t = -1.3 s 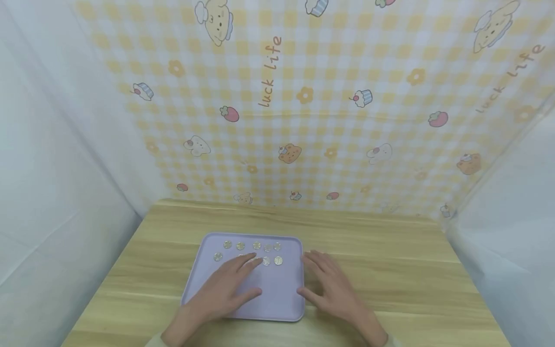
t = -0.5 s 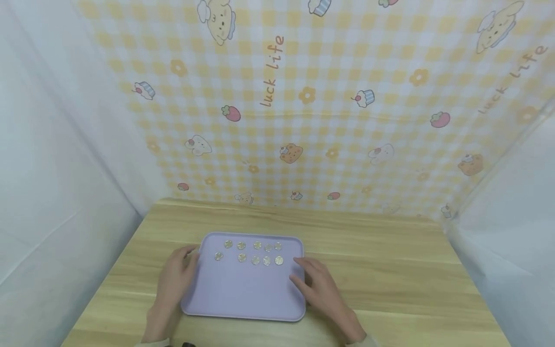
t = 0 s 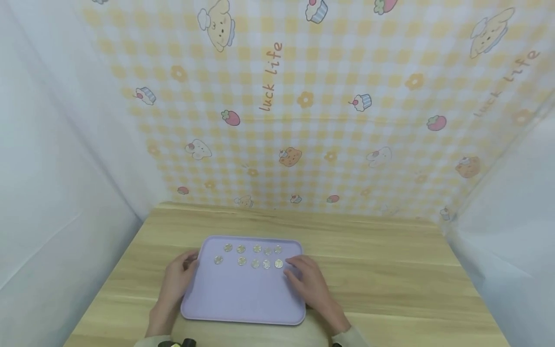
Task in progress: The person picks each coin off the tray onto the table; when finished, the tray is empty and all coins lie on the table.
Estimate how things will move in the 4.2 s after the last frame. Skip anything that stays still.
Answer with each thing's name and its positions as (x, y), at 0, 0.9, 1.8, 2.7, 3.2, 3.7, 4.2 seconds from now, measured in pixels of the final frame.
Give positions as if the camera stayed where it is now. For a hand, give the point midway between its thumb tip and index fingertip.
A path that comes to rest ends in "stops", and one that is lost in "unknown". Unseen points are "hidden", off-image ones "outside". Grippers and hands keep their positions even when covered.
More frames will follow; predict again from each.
small silver coin: (278, 263) (279, 263) (279, 264) (280, 265) (280, 266) (287, 255) (306, 247)
right hand: (282, 269) (274, 265) (274, 266) (274, 268) (276, 269) (282, 261) (300, 249)

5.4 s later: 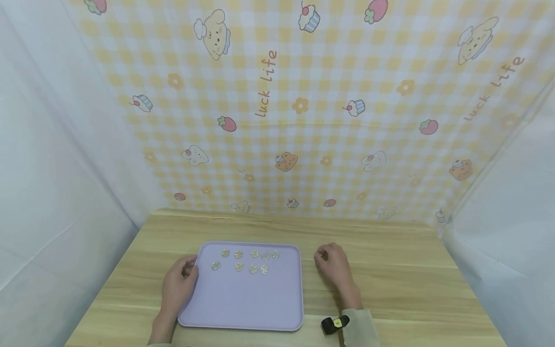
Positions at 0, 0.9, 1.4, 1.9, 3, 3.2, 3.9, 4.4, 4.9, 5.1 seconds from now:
right hand: (315, 256) (315, 257) (316, 255) (313, 252) (291, 253) (288, 254) (279, 259) (273, 258) stops

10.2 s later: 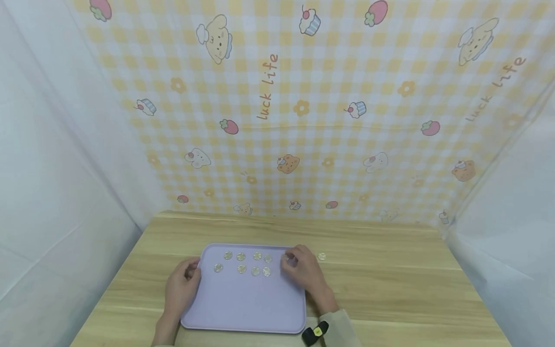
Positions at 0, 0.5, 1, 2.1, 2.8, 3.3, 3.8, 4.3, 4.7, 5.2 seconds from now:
small silver coin: (285, 256) (298, 251) (315, 249) (336, 255) stops
right hand: (281, 260) (291, 255) (308, 249) (335, 256) (331, 256) (329, 247) (271, 265) (253, 277) (262, 265) (265, 268)

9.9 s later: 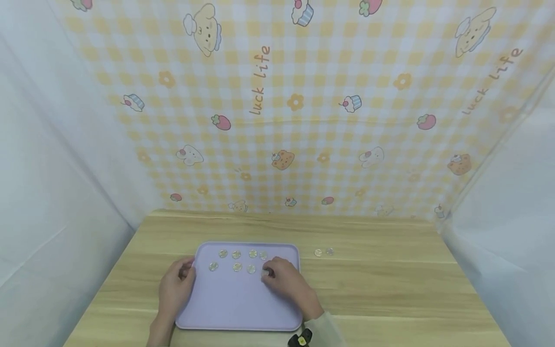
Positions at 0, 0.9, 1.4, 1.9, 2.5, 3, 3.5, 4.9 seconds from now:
small silver coin: (265, 273) (267, 271) (274, 259) (294, 248) (324, 242) (340, 243) (346, 249) (342, 252)
right hand: (259, 276) (263, 276) (269, 264) (287, 253) (317, 245) (334, 244) (343, 250) (341, 252)

